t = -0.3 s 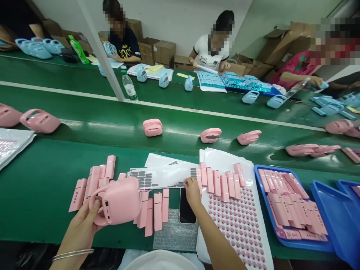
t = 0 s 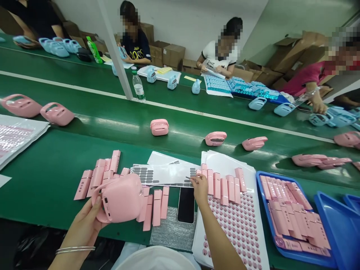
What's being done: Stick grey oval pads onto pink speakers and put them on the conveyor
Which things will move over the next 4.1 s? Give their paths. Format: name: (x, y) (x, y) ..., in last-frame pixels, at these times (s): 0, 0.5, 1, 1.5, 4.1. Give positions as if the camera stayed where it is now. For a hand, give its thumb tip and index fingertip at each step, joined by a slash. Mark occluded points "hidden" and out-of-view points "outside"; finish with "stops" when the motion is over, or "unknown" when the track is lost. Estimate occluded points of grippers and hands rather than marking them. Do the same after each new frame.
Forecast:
pink speaker: (120, 198) (123, 202) (137, 202) (150, 227) hidden
grey oval pad: (189, 178) (187, 181) (188, 186) (190, 200) (156, 235)
left hand: (109, 194)/(109, 185) (109, 199)/(107, 187) (126, 195)/(125, 185) (156, 200)/(154, 200) unknown
right hand: (190, 177)/(191, 176) (190, 177)/(192, 173) (187, 184)/(187, 184) (172, 219)/(190, 202) (163, 225)/(165, 235)

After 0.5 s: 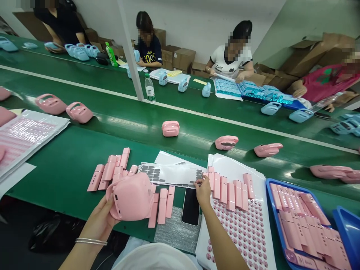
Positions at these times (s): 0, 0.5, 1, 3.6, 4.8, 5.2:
pink speaker: (131, 197) (143, 199) (157, 223) hidden (155, 208) (160, 205)
grey oval pad: hidden hidden (170, 222) hidden (158, 190) (167, 186)
grey oval pad: (192, 182) (194, 187) (198, 199) (164, 230) (160, 227) (166, 223)
left hand: (120, 193)/(118, 182) (134, 190)/(133, 181) (163, 198)/(161, 197) unknown
right hand: (195, 178)/(198, 175) (192, 185)/(192, 185) (179, 215)/(197, 202) (171, 221)/(172, 231) (167, 220)/(174, 221) (172, 214)/(174, 192)

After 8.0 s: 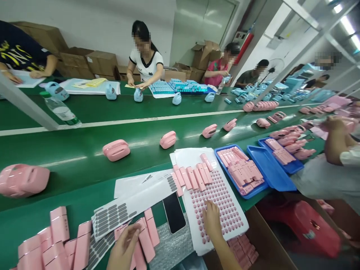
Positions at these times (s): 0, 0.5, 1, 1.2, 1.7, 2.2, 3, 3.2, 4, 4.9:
pink toy microphone: (206, 162) (206, 162) (213, 163) (217, 185) (218, 191) (220, 189) (242, 183) (243, 183) (244, 180) (241, 149)
left hand: (139, 228)/(139, 225) (194, 202)/(190, 204) (213, 177)/(206, 179) (212, 178)/(206, 180) (211, 185)/(205, 189) (211, 184)/(207, 187) (228, 183)/(219, 182) (228, 183)/(220, 182) (226, 183)/(218, 182) (211, 179)/(208, 168)
right hand: (201, 207)/(202, 202) (210, 175)/(211, 171) (211, 171)/(210, 169) (220, 184)/(216, 180) (213, 170)/(212, 168) (212, 169)/(212, 167) (233, 176)/(237, 172) (234, 174)/(238, 172) (230, 176)/(237, 174) (226, 152)/(226, 148)

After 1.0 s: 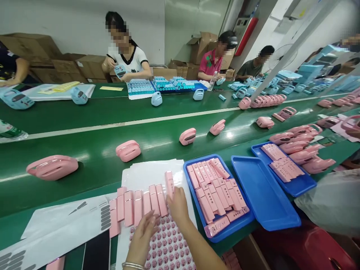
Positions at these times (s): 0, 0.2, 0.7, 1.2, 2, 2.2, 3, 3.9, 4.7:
pink toy microphone: (170, 185) (158, 227) (147, 244) (142, 247) (155, 255) (155, 256) (158, 250) (204, 169) (202, 171)
pink toy microphone: (161, 200) (161, 200) (161, 200) (161, 200) (161, 200) (161, 200) (161, 200) (161, 200) (157, 255)
left hand: (155, 214)/(154, 211) (158, 212)/(158, 211) (148, 227)/(149, 226) (145, 227)/(148, 226) (158, 235)/(160, 224) (159, 234)/(161, 224) (160, 231)/(162, 221) (168, 207)/(169, 189) (153, 234)/(154, 227)
right hand: (167, 197)/(168, 192) (170, 220)/(168, 213) (175, 194)/(176, 189) (175, 190)/(177, 187) (164, 225)/(178, 215) (163, 224)/(178, 215) (167, 220)/(180, 216) (197, 166)/(198, 161) (179, 186)/(180, 185)

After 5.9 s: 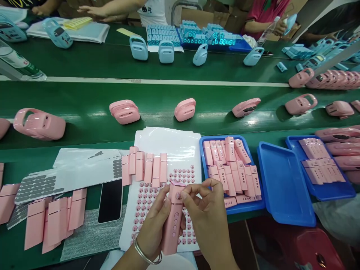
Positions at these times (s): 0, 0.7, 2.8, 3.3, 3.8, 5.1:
pink toy microphone: (173, 219) (172, 219) (226, 148) (228, 151) stops
pink toy microphone: (156, 172) (156, 172) (156, 172) (159, 157) (141, 189) (121, 241)
left hand: (171, 195)/(170, 186) (171, 196)/(173, 187) (154, 165)/(154, 156) (164, 173)/(167, 165) (148, 195)/(147, 184) (158, 210)/(159, 199)
right hand: (182, 189)/(202, 187) (180, 189)/(199, 189) (224, 141)/(230, 136) (179, 169)/(179, 161) (175, 162)/(178, 159) (158, 187)/(179, 177)

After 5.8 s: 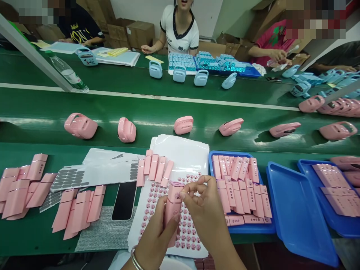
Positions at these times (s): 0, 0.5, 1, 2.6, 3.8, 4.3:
pink speaker: (127, 130) (127, 130) (127, 130) hidden outside hidden
pink toy microphone: (172, 212) (175, 210) (220, 158) hidden hidden hidden
left hand: (179, 210)/(177, 198) (180, 206)/(176, 197) (183, 171)/(182, 166) unknown
right hand: (183, 190)/(196, 185) (187, 188)/(196, 181) (218, 152)/(222, 147) (154, 197)/(154, 195) (86, 171)/(91, 171) (81, 167)/(86, 166)

